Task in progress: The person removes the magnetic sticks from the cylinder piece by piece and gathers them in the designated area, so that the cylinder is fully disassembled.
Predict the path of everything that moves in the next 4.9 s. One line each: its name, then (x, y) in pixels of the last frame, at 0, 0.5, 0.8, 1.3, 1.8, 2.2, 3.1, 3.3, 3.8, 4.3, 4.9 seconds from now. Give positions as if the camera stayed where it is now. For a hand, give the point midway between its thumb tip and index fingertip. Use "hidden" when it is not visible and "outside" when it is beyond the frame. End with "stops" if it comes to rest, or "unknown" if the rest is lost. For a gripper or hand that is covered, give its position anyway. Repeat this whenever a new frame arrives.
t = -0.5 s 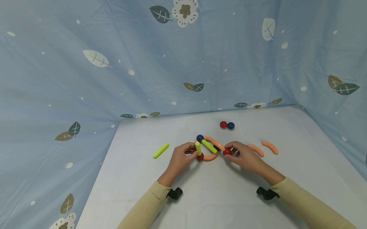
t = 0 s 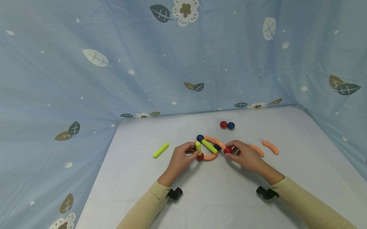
straight lime magnetic stick: (198, 148) (199, 148) (199, 148) (199, 148) (199, 148) (198, 148) (198, 148) (198, 148) (198, 148) (198, 147) (182, 146)
left hand: (198, 150) (199, 151) (199, 151) (198, 151) (199, 151) (199, 150) (198, 149) (198, 148) (198, 149) (197, 149) (181, 148)
right hand: (226, 152) (229, 147) (229, 146) (228, 146) (229, 146) (227, 146) (203, 158) (201, 157) stops

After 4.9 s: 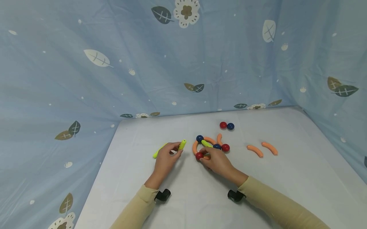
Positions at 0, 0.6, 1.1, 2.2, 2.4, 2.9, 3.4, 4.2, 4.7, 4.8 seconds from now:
curved orange magnetic stick: (219, 139) (219, 139) (219, 139) (219, 139) (219, 139) (219, 139) (219, 139) (220, 139) (224, 143) (225, 144)
straight lime magnetic stick: (182, 146) (172, 147) (170, 149) (169, 150) (170, 150) (169, 149) (171, 149) (167, 152) stops
left hand: (181, 148) (169, 148) (167, 150) (167, 151) (167, 151) (169, 149) (176, 149) (189, 152) stops
right hand: (198, 158) (198, 159) (198, 159) (199, 158) (200, 157) (204, 157) (216, 154) (224, 149) (225, 155) (225, 156)

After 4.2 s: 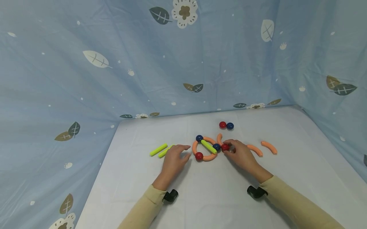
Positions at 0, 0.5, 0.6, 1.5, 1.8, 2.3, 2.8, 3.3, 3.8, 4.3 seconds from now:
red magnetic ball: (225, 148) (226, 152) (225, 154) (216, 170) (216, 170) (212, 168) stops
curved orange magnetic stick: (220, 139) (224, 142) (224, 144) (220, 160) (220, 160) (222, 162) (221, 164) (221, 164) (234, 156) (239, 153)
left hand: (188, 152) (190, 152) (190, 153) (197, 156) (202, 159) (210, 168) (212, 170) stops
right hand: (223, 149) (224, 154) (224, 156) (219, 171) (221, 162) (221, 164) (220, 166) (221, 165) (234, 158) (241, 154)

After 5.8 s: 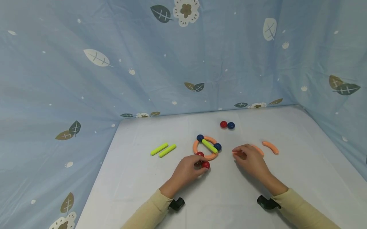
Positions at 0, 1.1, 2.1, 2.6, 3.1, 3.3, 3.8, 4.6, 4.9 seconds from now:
red magnetic ball: (206, 165) (185, 143) (181, 132) stops
left hand: (207, 168) (185, 143) (180, 132) (180, 132) (181, 132) (183, 132) (190, 136) (195, 141) (196, 141)
right hand: (234, 156) (218, 149) (217, 148) (217, 148) (217, 148) (217, 148) (217, 148) (217, 151) (215, 151)

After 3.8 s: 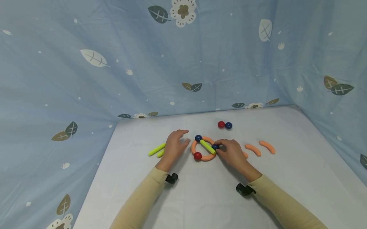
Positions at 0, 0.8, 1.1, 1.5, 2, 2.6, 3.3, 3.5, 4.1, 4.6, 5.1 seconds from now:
straight lime magnetic stick: (208, 147) (207, 149) (207, 149) (207, 148) (207, 148) (207, 148) (206, 148) (206, 148) (206, 148) (210, 148) (223, 143)
left hand: (187, 136) (193, 141) (194, 141) (196, 140) stops
right hand: (215, 148) (215, 151) (213, 151) (209, 154) (209, 154) (208, 154) (208, 154) (208, 153) (209, 153) (214, 153) (228, 148)

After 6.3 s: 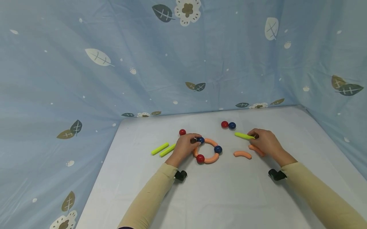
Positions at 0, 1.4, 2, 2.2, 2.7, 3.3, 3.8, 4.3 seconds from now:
left hand: (200, 141) (199, 142) (197, 145) (199, 147) (205, 163) stops
right hand: (250, 139) (239, 144) (221, 158) (217, 161) (211, 165) (208, 165) (213, 161) (214, 158)

